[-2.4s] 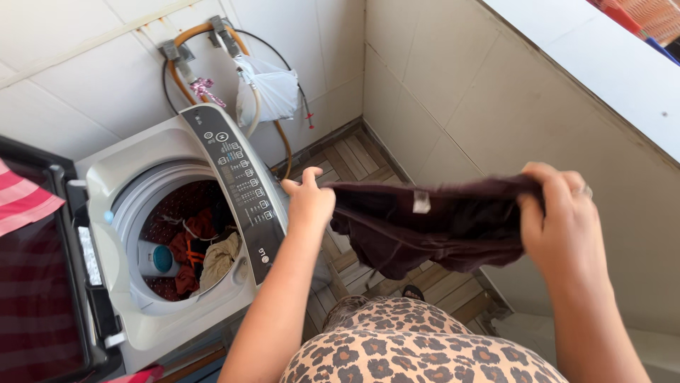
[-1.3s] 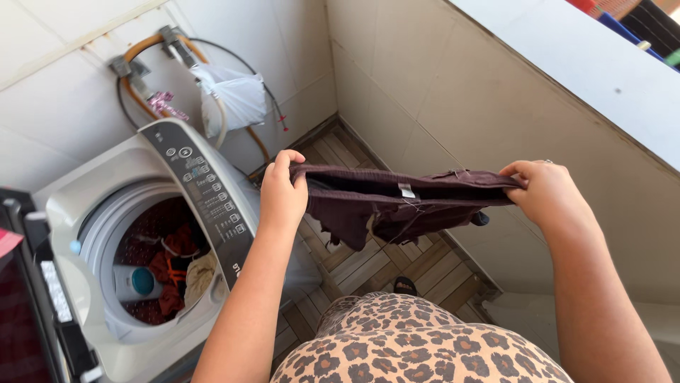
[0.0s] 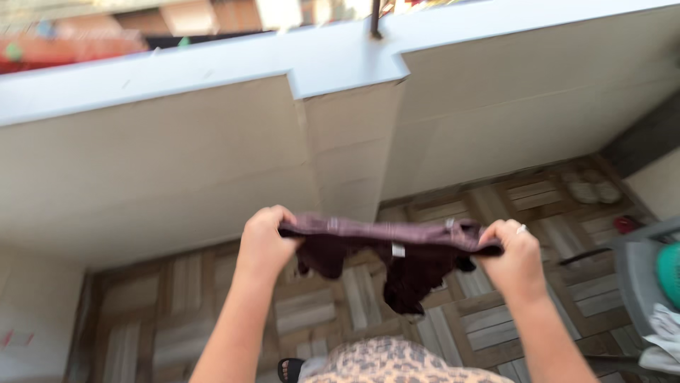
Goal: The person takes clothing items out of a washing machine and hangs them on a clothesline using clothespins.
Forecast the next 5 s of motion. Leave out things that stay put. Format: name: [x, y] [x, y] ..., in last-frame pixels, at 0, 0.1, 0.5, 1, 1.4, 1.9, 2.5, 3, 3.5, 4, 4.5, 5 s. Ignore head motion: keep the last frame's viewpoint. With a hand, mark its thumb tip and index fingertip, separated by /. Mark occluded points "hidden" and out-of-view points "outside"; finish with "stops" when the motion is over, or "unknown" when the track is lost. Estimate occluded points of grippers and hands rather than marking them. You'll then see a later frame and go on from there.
dark maroon pants: [391, 253] [423, 261] [496, 283] outside [500, 325] [546, 257] [542, 278] [542, 281] [595, 262] [611, 259] outside outside
left hand: [303, 234]/[292, 222] [342, 236]/[330, 225] [444, 231]/[444, 229] [609, 148]/[639, 139] [451, 238]/[451, 237] [513, 194]/[516, 189] [444, 252]/[451, 247] [496, 199]/[502, 196] [505, 169]/[523, 163] [548, 140]/[561, 138] outside outside
right hand: [474, 247]/[483, 239] [515, 262]/[529, 257] [602, 303]/[591, 296] outside outside [677, 318]/[666, 307] outside outside outside outside outside [581, 235]/[587, 204]

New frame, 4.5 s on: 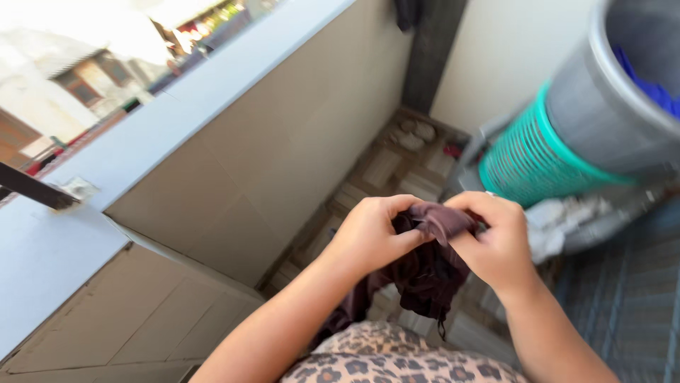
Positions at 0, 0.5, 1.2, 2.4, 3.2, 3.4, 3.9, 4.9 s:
dark maroon pants: [425, 261] [360, 36] [207, 31] [177, 75] [197, 56] [202, 68] [205, 55] [235, 100]
left hand: [431, 244]/[430, 204] outside outside [62, 17]/[54, 13] [139, 41]/[106, 14] [109, 64]/[98, 44] [126, 53]/[128, 55] [191, 107]/[182, 107]
right hand: [447, 223]/[446, 215] [393, 232]/[385, 200] [382, 69]/[379, 42] [259, 81]/[247, 57] [229, 13]/[229, 14] [241, 21]/[236, 20] [251, 2]/outside [278, 75]/[273, 72]

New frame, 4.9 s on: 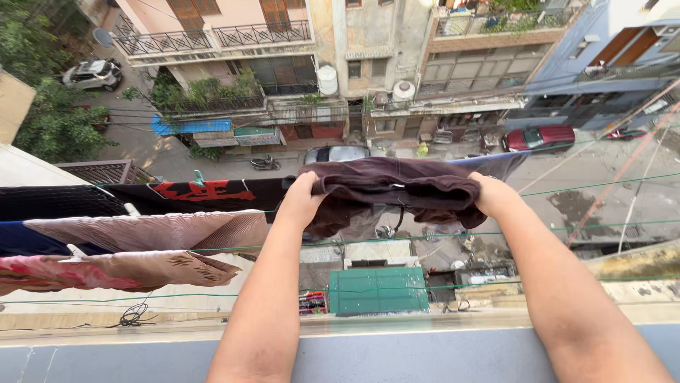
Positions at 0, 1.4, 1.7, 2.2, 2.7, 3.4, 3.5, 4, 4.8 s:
dark maroon pants: [391, 194] [388, 224] [388, 231] [402, 220] [404, 239] [399, 213] [399, 214] [396, 238] [362, 231]
left hand: [330, 189]/[320, 183] [323, 197]/[317, 195] [302, 215]/[304, 202] [312, 214]/[313, 197] [395, 220]/[386, 218] [367, 210]/[368, 206] [367, 210]/[368, 206] [372, 227]/[368, 220] [284, 223]/[291, 220]
right hand: [474, 181]/[471, 171] [397, 215]/[402, 208] [410, 213]/[413, 207] [473, 231]/[473, 203] [478, 241]/[472, 210] [492, 205]/[493, 189] [492, 212]/[495, 194] [478, 225]/[472, 212] [421, 224]/[423, 197]

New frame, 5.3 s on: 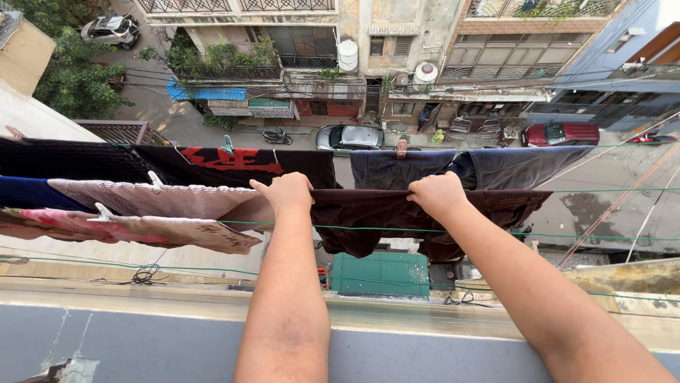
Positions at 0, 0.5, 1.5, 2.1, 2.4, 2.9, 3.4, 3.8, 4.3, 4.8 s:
left hand: [305, 206]/[308, 195] [319, 165]/[315, 152] outside outside outside outside outside outside outside outside
right hand: [409, 199]/[417, 198] [436, 176]/[438, 160] outside outside outside outside outside outside outside outside

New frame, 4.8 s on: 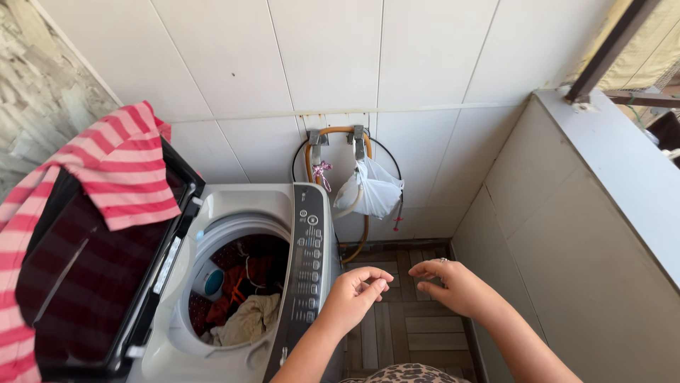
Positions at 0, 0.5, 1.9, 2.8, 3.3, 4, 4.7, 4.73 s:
pale grey clothespin: hidden hidden hidden [437, 205] [512, 282] outside hidden hidden
left hand: [383, 285]/[389, 281] [380, 235]/[382, 233] [392, 218]/[391, 212] [422, 207]/[426, 206] [490, 275]/[502, 278] outside unknown
right hand: [419, 287]/[412, 273] [400, 212]/[396, 199] [375, 214]/[374, 209] [435, 208]/[436, 188] [514, 289]/[521, 262] outside unknown

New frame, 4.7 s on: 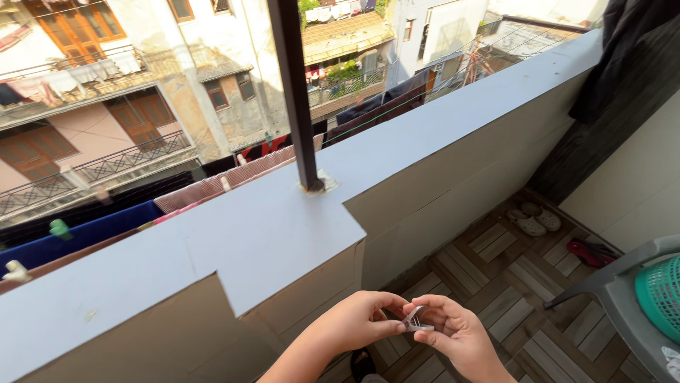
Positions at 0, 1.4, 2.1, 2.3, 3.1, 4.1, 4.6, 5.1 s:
pale grey clothespin: [416, 320] [423, 124] [343, 119] [338, 135] [341, 132] hidden hidden hidden
left hand: [402, 329]/[408, 314] [384, 153]/[384, 142] [353, 135]/[347, 135] [353, 138]/[348, 138] [355, 140]/[351, 142] [354, 327]/[353, 319] outside outside
right hand: [419, 332]/[414, 303] [429, 127]/[427, 114] [341, 118]/[340, 114] [336, 133]/[335, 131] [337, 133]/[327, 124] [387, 266]/[375, 270] outside outside

